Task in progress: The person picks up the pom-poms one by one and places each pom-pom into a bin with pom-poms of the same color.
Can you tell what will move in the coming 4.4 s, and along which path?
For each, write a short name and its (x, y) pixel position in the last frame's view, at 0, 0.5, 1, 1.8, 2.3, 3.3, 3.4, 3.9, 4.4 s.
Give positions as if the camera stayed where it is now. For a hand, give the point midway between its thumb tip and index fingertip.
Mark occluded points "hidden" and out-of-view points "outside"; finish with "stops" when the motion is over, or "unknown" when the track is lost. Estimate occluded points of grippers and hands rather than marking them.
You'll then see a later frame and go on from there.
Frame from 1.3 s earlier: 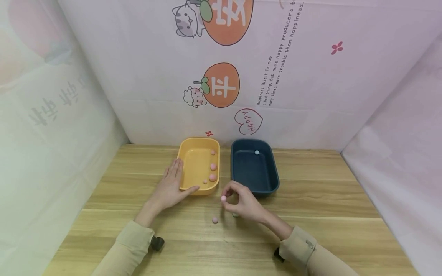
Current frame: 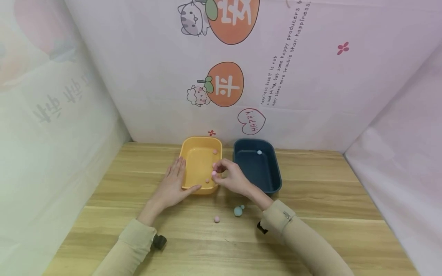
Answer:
small pink pom-pom: (214, 174) (210, 165) (202, 159) hidden hidden (215, 170) stops
right hand: (217, 174) (213, 165) (206, 160) (208, 155) (213, 167) (224, 194) (224, 195) (226, 203) (222, 210)

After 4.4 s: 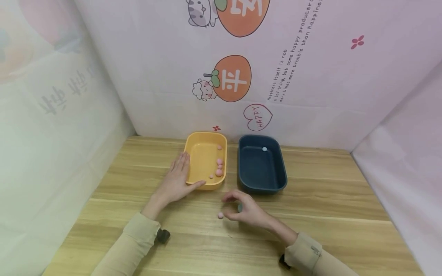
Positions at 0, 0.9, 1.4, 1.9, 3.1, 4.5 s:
small pink pom-pom: (220, 215) (220, 215) (222, 211) (224, 206) (217, 175) (197, 165)
right hand: (227, 207) (223, 216) (225, 213) (228, 208) (220, 177) (212, 153)

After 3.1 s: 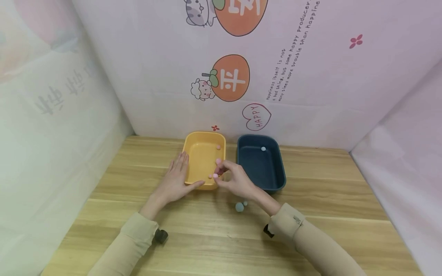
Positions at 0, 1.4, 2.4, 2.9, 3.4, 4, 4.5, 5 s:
small pink pom-pom: (215, 176) (195, 164) stops
right hand: (218, 177) (210, 153) (268, 171) (273, 172) stops

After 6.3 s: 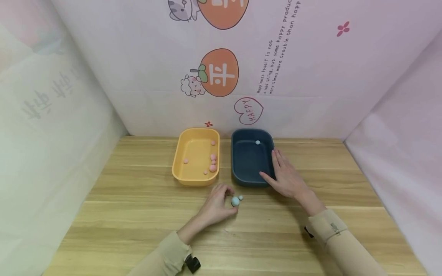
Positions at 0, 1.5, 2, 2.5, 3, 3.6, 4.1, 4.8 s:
large light blue pom-pom: (235, 201) (227, 203) (225, 199) (227, 192) (233, 181) (239, 172) (242, 163) (247, 154)
left hand: (240, 200) (232, 204) (231, 201) (232, 193) (238, 183) (245, 173) (248, 164) (252, 154)

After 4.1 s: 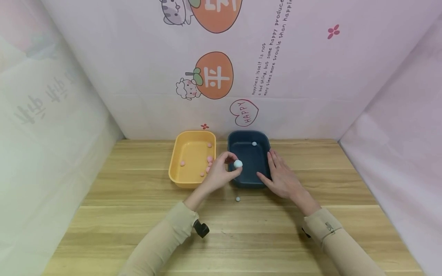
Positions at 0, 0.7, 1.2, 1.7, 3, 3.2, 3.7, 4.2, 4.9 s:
large light blue pom-pom: (238, 164) (243, 155) (246, 152) (249, 149) (260, 180) stops
left hand: (244, 165) (248, 155) (251, 152) (254, 149) (253, 172) (253, 180) (245, 198) (242, 201) (243, 196)

